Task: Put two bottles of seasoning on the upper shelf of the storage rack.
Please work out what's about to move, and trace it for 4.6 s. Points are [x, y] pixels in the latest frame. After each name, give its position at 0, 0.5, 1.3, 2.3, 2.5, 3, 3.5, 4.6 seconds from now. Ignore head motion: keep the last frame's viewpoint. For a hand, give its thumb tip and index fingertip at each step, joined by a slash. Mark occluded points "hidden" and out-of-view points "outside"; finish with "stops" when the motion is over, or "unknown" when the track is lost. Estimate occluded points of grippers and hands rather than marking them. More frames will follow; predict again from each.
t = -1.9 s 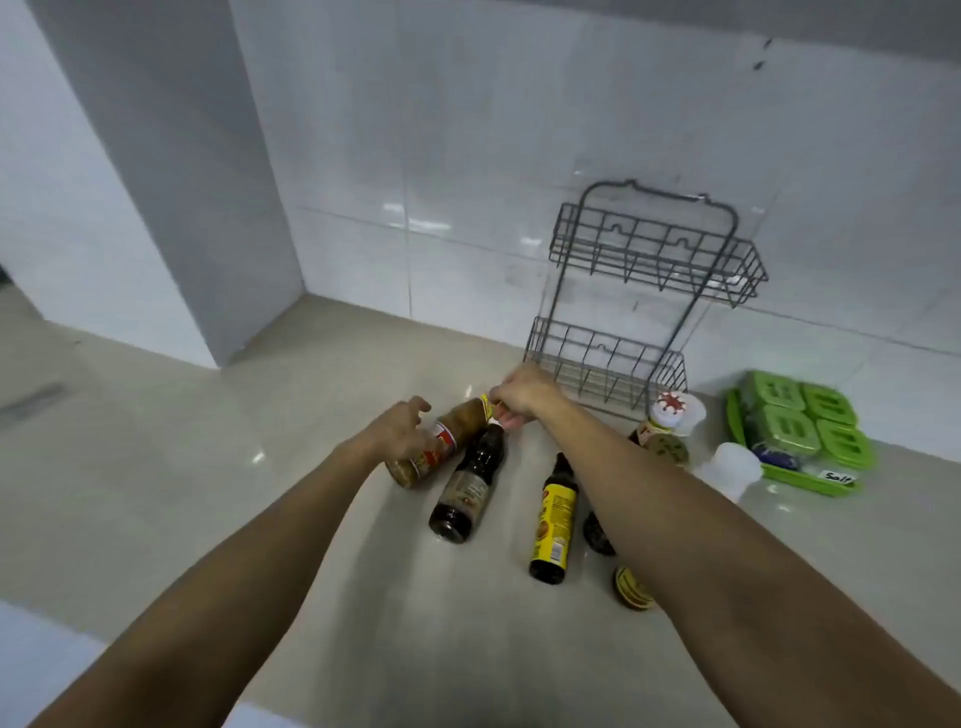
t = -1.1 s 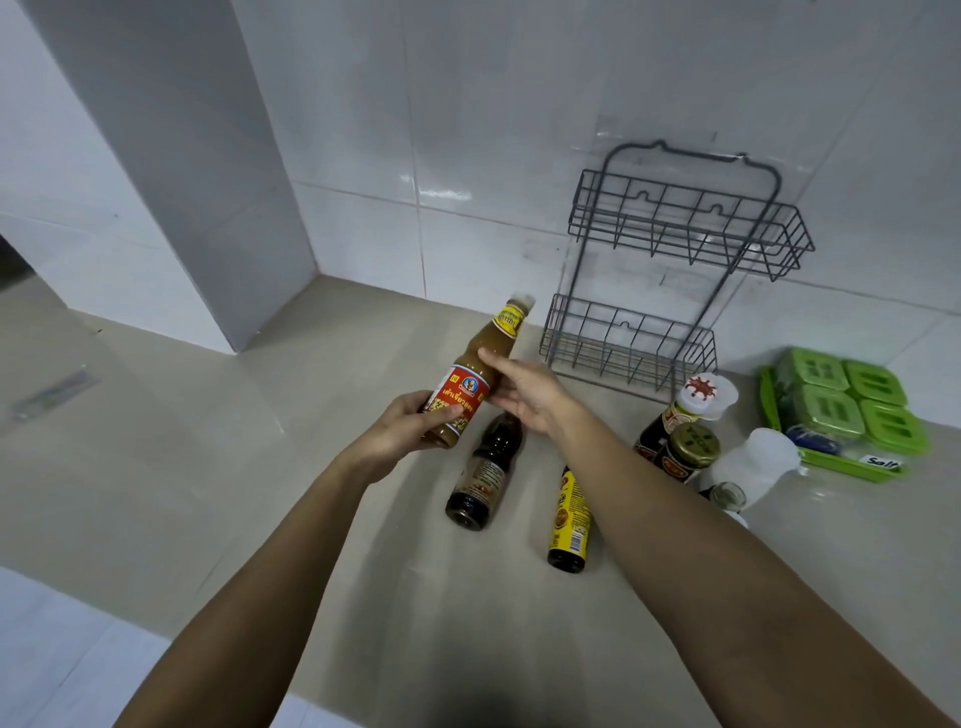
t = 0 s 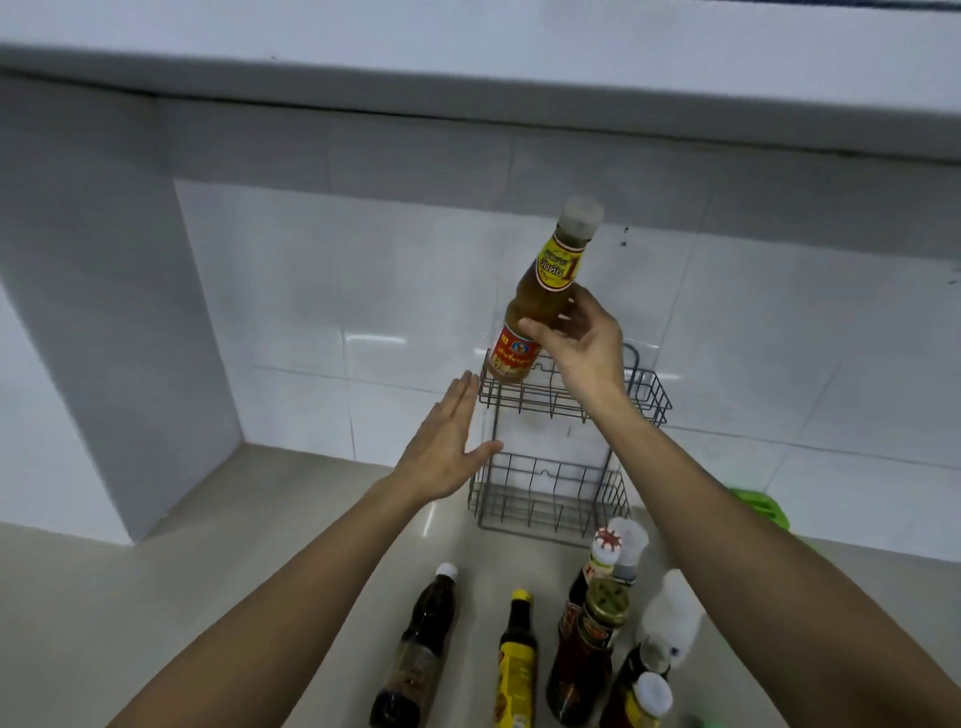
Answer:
tall brown soybean paste bottle with red label: [539, 297] [524, 316] [511, 324] stops
dark sauce bottle with white cap and beige label: [419, 648] [419, 648] [419, 648] [433, 641] [432, 615] [443, 496] [519, 431] [548, 346]
left hand: [502, 436]/[476, 371] [493, 436]/[488, 369] [492, 442]/[485, 371] [445, 695]/[420, 652] [426, 662]/[410, 628] [418, 560]/[427, 561] [499, 497]/[493, 482] [500, 437]/[483, 370]
right hand: [522, 327]/[546, 294] [507, 331]/[530, 307] [504, 329]/[527, 326] [416, 624]/[443, 625] [421, 607]/[433, 601] [446, 500]/[442, 485] [507, 456]/[512, 443] [534, 368]/[555, 343]

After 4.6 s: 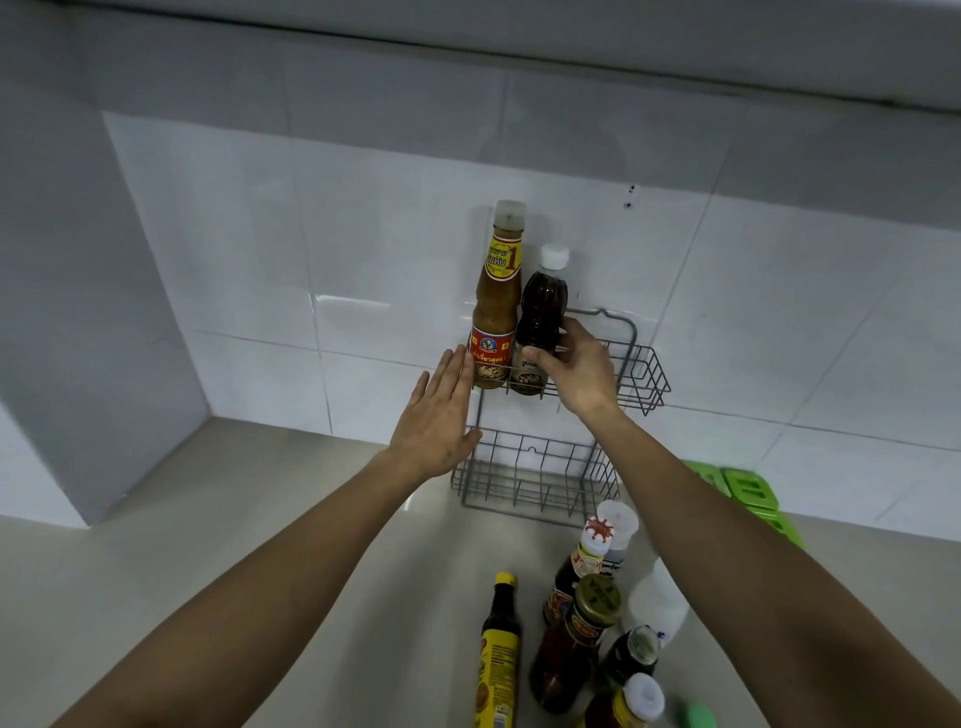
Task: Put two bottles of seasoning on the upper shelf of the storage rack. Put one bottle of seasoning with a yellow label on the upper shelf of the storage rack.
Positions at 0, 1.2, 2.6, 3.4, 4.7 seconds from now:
Maggi bottle with yellow cap and label: [499, 657] [499, 657] [460, 594] [613, 318] [577, 337]
left hand: [484, 423]/[466, 349] [459, 553]/[444, 509] [487, 541]/[487, 534] [503, 422]/[470, 353] [498, 432]/[472, 356]
right hand: [523, 348]/[547, 320] [485, 551]/[501, 504] [453, 636]/[466, 597] [592, 357]/[610, 332] [567, 375]/[577, 351]

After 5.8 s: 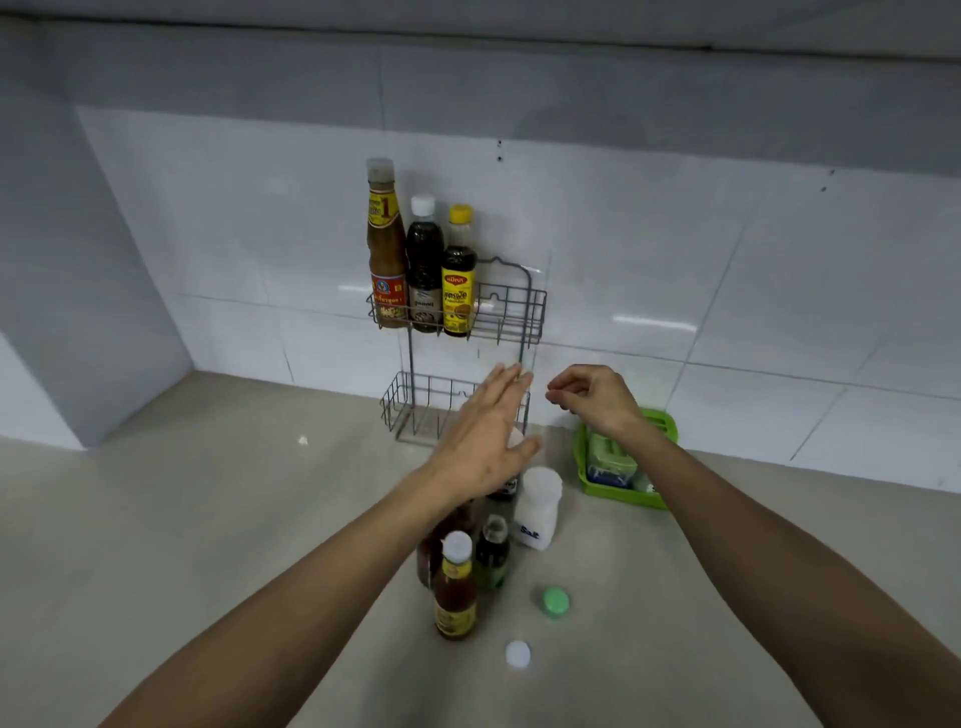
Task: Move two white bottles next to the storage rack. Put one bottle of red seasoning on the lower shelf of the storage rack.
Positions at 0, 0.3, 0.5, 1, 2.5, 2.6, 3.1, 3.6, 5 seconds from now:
white plastic salt bottle: [536, 507] [536, 507] [539, 509] [549, 494] [554, 414] stops
translucent white shaker with dark contents: [506, 483] [506, 483] [506, 483] [506, 483] [506, 483] [506, 483] [532, 449] [553, 432] [546, 447]
small green bottle cap: [556, 600] [556, 600] [555, 600] [555, 600] [517, 558] stops
left hand: [550, 437]/[535, 368] [601, 595]/[589, 526] [596, 624]/[574, 556] [638, 658]/[614, 590] [608, 573]/[571, 520] [607, 573]/[571, 520] [606, 574]/[572, 522] [607, 574]/[573, 522] [525, 458]/[531, 444]
right hand: [548, 403]/[551, 399] [543, 492]/[552, 461] [536, 516]/[545, 475] [550, 480]/[547, 452] [535, 401]/[539, 386] [515, 426]/[524, 411] [535, 448]/[535, 425] [551, 429]/[558, 404] [486, 399]/[491, 390]

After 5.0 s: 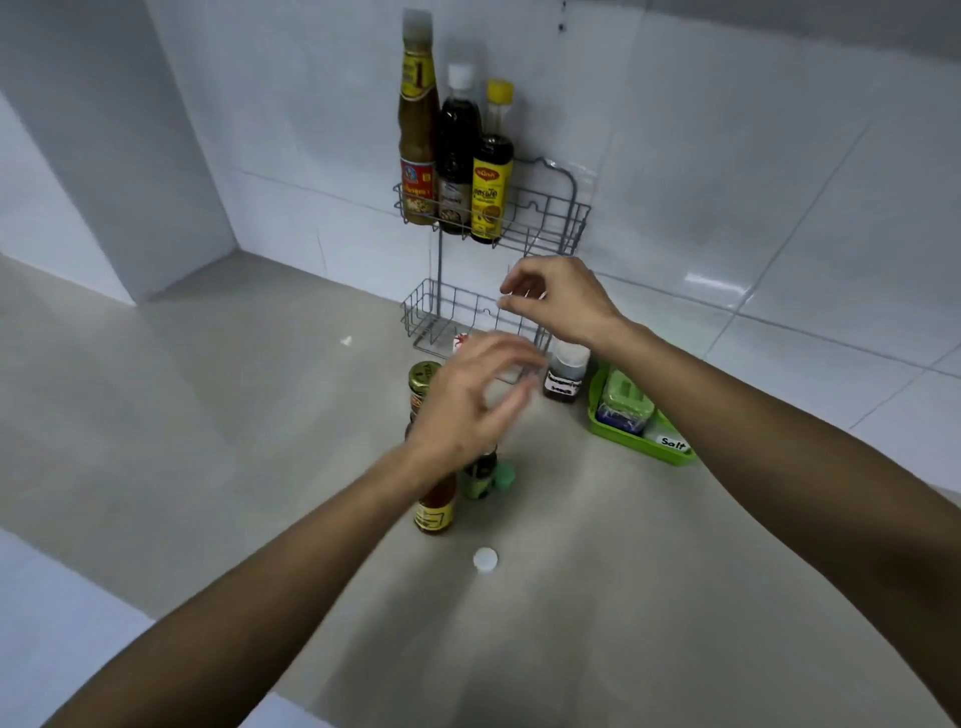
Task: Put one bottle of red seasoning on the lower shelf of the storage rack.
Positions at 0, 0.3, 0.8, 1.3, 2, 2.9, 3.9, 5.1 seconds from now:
red sauce bottle with gold cap: [422, 396] [422, 396] [412, 421] [312, 385] [296, 363] [328, 353] [353, 354] [414, 273]
left hand: [513, 367]/[524, 355] [411, 388]/[414, 372] [424, 414]/[432, 398] [354, 330]/[374, 337] [346, 306]/[358, 332] [382, 291]/[385, 319] [410, 304]/[412, 312] [389, 346]/[384, 291]
right hand: [491, 305]/[499, 297] [423, 370]/[439, 355] [400, 391]/[417, 360] [395, 330]/[372, 289] [355, 277]/[371, 280] [385, 249]/[397, 264] [406, 246]/[422, 271] [400, 291]/[417, 261]

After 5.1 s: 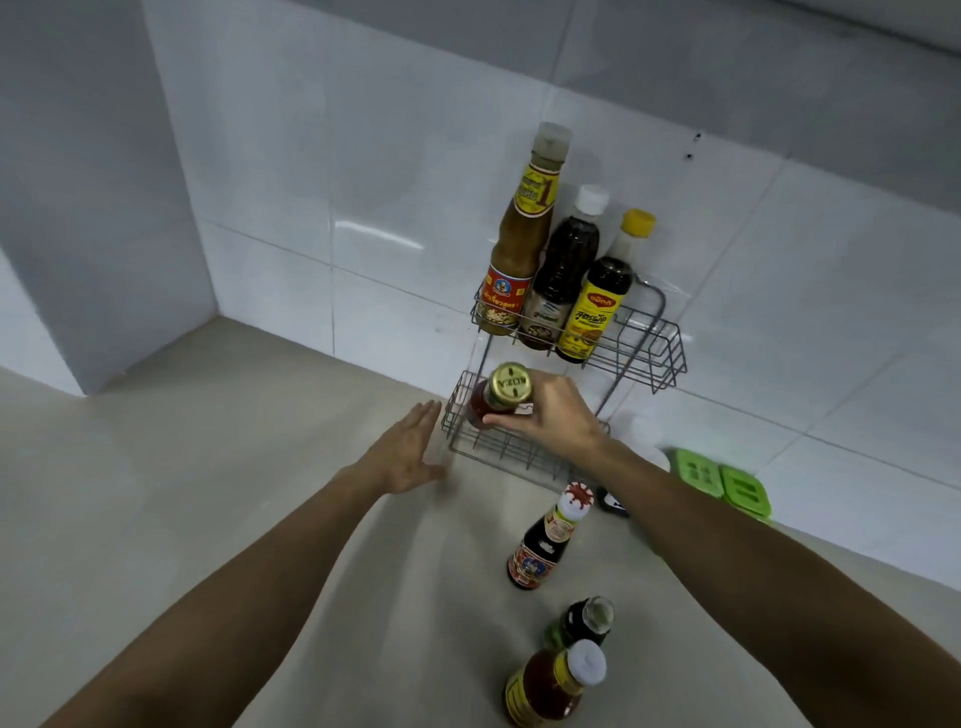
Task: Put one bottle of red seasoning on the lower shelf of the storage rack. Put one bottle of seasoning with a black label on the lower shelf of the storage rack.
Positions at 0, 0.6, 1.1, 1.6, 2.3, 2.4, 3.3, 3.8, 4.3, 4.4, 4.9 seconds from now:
red sauce bottle with gold cap: [497, 396] [489, 390] [478, 388] stops
dark oyster sauce bottle with red and white cap: [547, 539] [547, 539] [547, 539] [547, 539] [537, 550] [525, 560] [479, 554] [475, 558] [480, 546] [468, 569] [493, 542]
left hand: [448, 469]/[435, 398] [438, 468]/[446, 403] [436, 470]/[447, 405] [478, 501]/[468, 430] [572, 551]/[563, 533] [565, 548]/[566, 532] [533, 524]/[530, 546] [537, 534]/[520, 554] [556, 530]/[532, 538] [553, 542]/[527, 571] [570, 527]/[542, 534]
right hand: [486, 422]/[498, 380] [476, 399]/[496, 377] [470, 389]/[483, 370] [511, 427]/[515, 419] [592, 511]/[575, 480] [597, 506]/[576, 476] [567, 481]/[556, 470] [553, 468]/[564, 484] [560, 445]/[583, 504] [564, 464]/[591, 516] [569, 440]/[596, 500]

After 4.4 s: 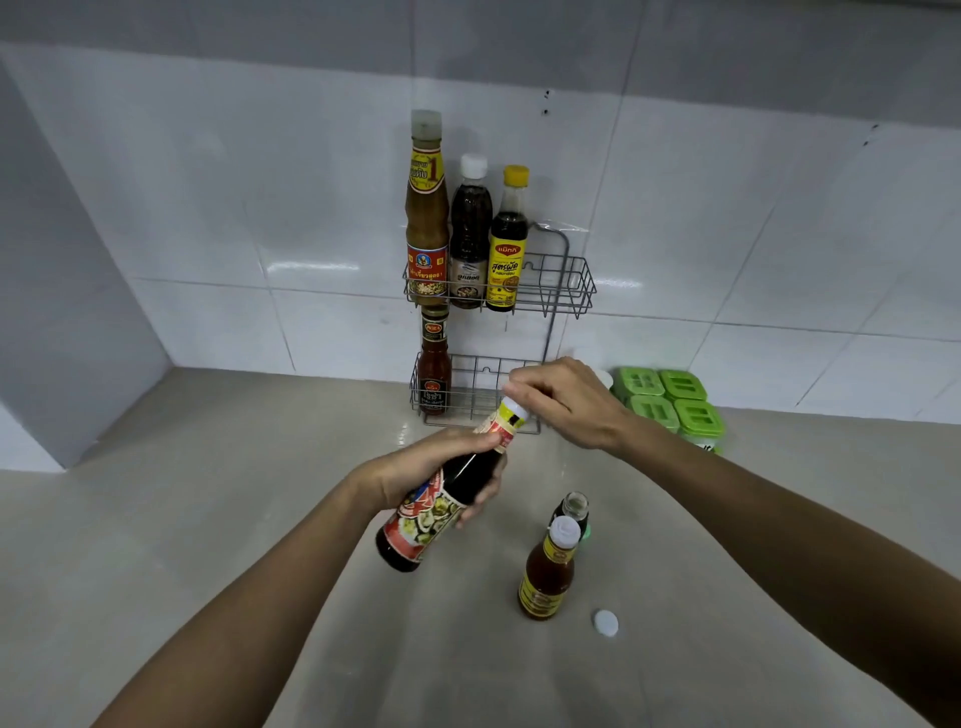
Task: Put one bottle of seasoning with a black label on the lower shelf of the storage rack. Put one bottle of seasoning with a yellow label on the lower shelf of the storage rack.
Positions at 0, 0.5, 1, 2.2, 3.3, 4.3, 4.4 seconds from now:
dark oyster sauce bottle with red and white cap: [451, 486] [468, 465] [456, 468] [476, 378] [469, 368] stops
left hand: [508, 439]/[497, 472] [523, 429]/[504, 444] [521, 428]/[503, 457] [475, 431]/[468, 396] [420, 438]/[413, 379] [461, 472]/[448, 412] [488, 501]/[481, 437]
right hand: [501, 378]/[533, 411] [506, 365]/[539, 405] [510, 356]/[537, 400] [483, 349]/[488, 339] [460, 373]/[477, 359] [532, 400]/[533, 393] [569, 429]/[569, 423]

